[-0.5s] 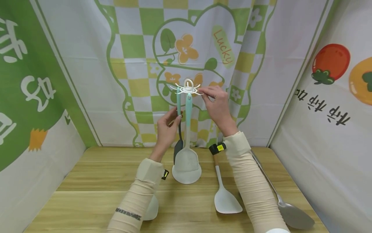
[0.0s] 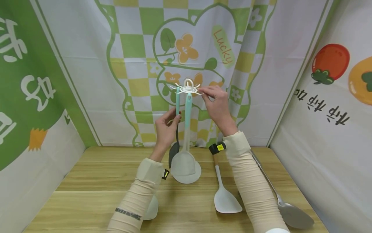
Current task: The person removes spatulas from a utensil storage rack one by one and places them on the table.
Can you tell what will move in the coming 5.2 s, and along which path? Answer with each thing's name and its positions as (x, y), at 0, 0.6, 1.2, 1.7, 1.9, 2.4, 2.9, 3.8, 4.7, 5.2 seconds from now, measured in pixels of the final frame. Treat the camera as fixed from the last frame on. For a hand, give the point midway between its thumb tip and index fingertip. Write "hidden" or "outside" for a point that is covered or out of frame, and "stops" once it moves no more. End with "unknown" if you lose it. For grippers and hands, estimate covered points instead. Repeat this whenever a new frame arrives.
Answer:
dark gray spatula with teal handle: (177, 129) (173, 130) (169, 130) (165, 134) (164, 136) (158, 140) (153, 142) (146, 146) (141, 149) (136, 153)
left hand: (174, 111) (170, 109) (167, 110) (163, 113) (161, 115) (156, 118) (150, 120) (144, 124) (140, 126) (137, 129)

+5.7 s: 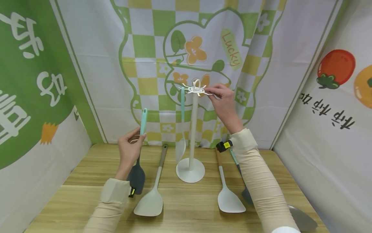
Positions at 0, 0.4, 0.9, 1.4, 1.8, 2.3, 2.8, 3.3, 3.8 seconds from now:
dark gray spatula with teal handle: (138, 155) (135, 158) (131, 161) (129, 164) (129, 166) (130, 168) (131, 170) (131, 173) (132, 174)
left hand: (140, 130) (137, 132) (132, 135) (131, 138) (131, 140) (132, 145) (133, 147) (135, 152) (135, 156)

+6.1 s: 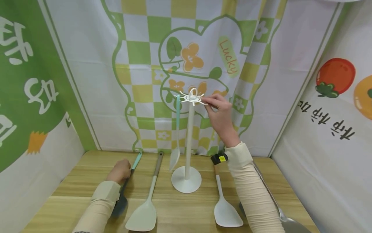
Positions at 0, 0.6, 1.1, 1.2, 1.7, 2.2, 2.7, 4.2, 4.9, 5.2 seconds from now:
white spatula with teal handle: (177, 135) (177, 135) (177, 135) (177, 135) (177, 135) (177, 135) (179, 135) (176, 136) (174, 138) (170, 140)

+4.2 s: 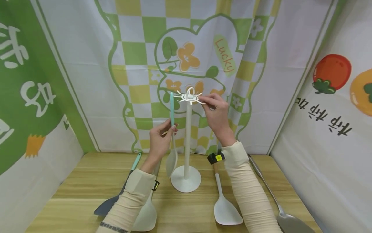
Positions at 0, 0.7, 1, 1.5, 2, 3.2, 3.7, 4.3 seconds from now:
white spatula with teal handle: (173, 136) (171, 138) (167, 140) (163, 143) (161, 146) (139, 153) (125, 158) (112, 164)
left hand: (170, 122) (167, 123) (164, 125) (160, 127) (159, 130) (137, 134) (125, 139) (111, 144)

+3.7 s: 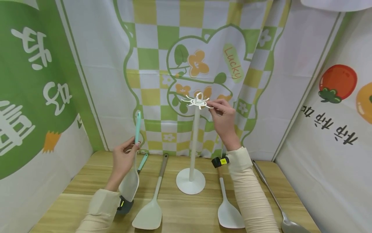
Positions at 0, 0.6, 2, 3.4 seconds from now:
white spatula with teal handle: (135, 157) (122, 162) (102, 167) (104, 175)
left hand: (135, 139) (122, 144) (105, 148) (109, 159)

